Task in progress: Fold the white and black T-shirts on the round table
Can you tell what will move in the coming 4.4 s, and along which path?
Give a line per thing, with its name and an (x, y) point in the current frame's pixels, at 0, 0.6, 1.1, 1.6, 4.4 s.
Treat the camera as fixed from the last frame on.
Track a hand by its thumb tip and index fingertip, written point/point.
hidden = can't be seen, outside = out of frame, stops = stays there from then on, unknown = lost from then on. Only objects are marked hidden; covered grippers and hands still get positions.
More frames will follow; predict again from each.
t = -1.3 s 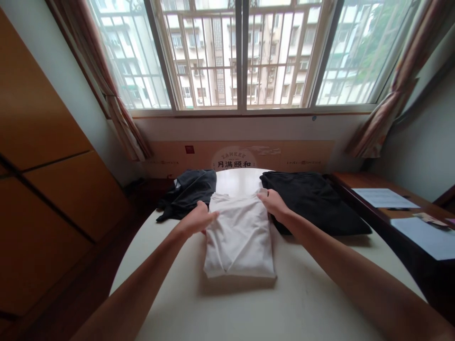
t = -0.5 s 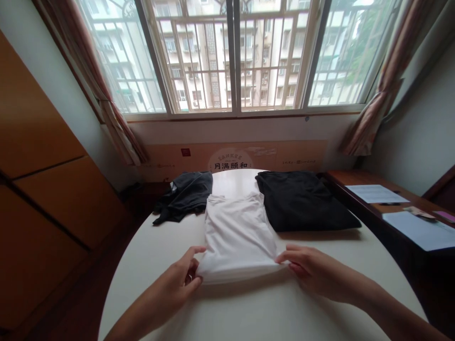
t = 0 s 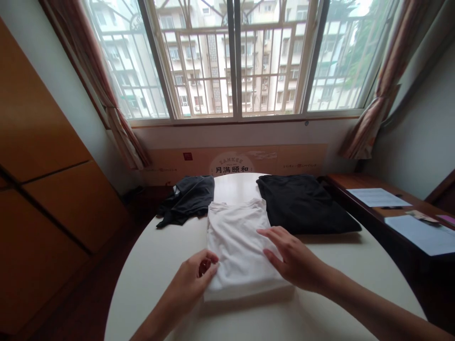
white T-shirt: (243, 248) (243, 254) (242, 248) (237, 256) (304, 199)
left hand: (218, 262)/(218, 262) (234, 219)/(231, 210) (215, 210)/(211, 203) (216, 216)/(218, 204) unknown
right hand: (266, 251)/(256, 236) (237, 220)/(240, 206) (246, 206)/(247, 203) (249, 210)/(249, 209) (308, 174)/(316, 172)

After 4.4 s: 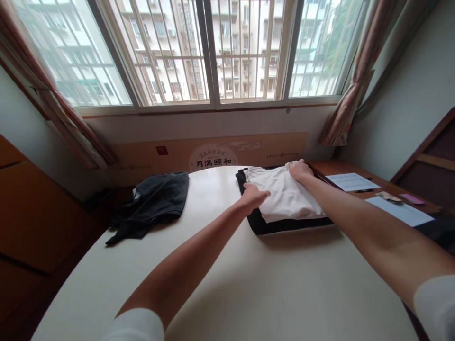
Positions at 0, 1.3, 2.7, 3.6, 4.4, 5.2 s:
white T-shirt: (286, 192) (278, 198) (285, 202) stops
black Nike T-shirt: (153, 204) (153, 204) (180, 235) (208, 225) (203, 221) (223, 223)
right hand: (290, 165)/(297, 163) (289, 194)/(292, 186) (259, 213)/(257, 204) (252, 208)/(253, 210) (266, 219)/(271, 224) (286, 190)/(286, 189)

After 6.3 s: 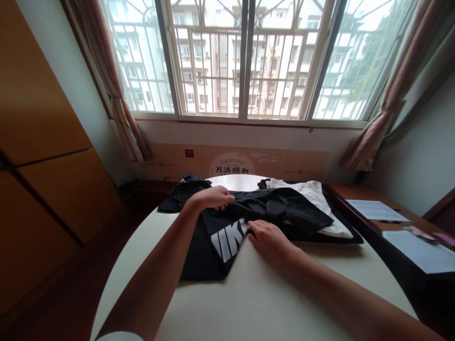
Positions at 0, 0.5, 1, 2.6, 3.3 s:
black Nike T-shirt: (245, 218) (248, 210) (242, 220) (245, 248) (244, 254)
left hand: (234, 203)/(227, 207) (227, 206)/(222, 210) (197, 204)/(199, 203) (215, 203)/(222, 188) (214, 182)/(214, 180)
right hand: (250, 233)/(247, 232) (270, 217)/(265, 217) (311, 193)/(305, 190) outside/(269, 337) (284, 188)/(286, 186)

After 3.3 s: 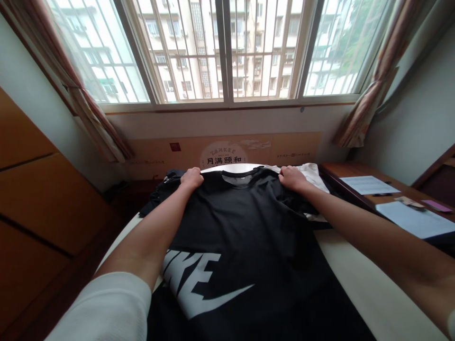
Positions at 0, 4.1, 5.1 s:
black Nike T-shirt: (242, 251) (248, 247) (253, 245)
left hand: (201, 178)/(201, 175) (157, 177)/(152, 176) (222, 197)/(217, 187)
right hand: (278, 175)/(280, 173) (305, 169)/(307, 162) (226, 332)/(209, 277)

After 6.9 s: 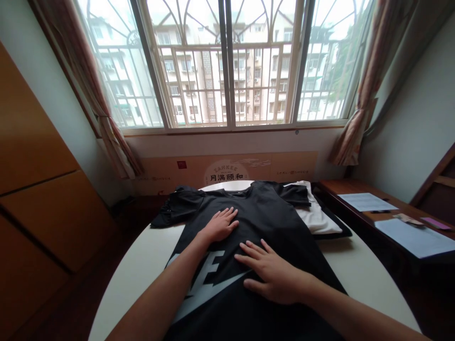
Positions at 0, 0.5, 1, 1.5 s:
white T-shirt: (317, 216) (317, 216) (308, 213) (310, 213)
left hand: (238, 222)/(238, 211) (220, 214)/(217, 205) stops
right hand: (244, 287)/(235, 257) (250, 262)/(243, 243) (313, 210)/(315, 205) (310, 211)/(305, 205)

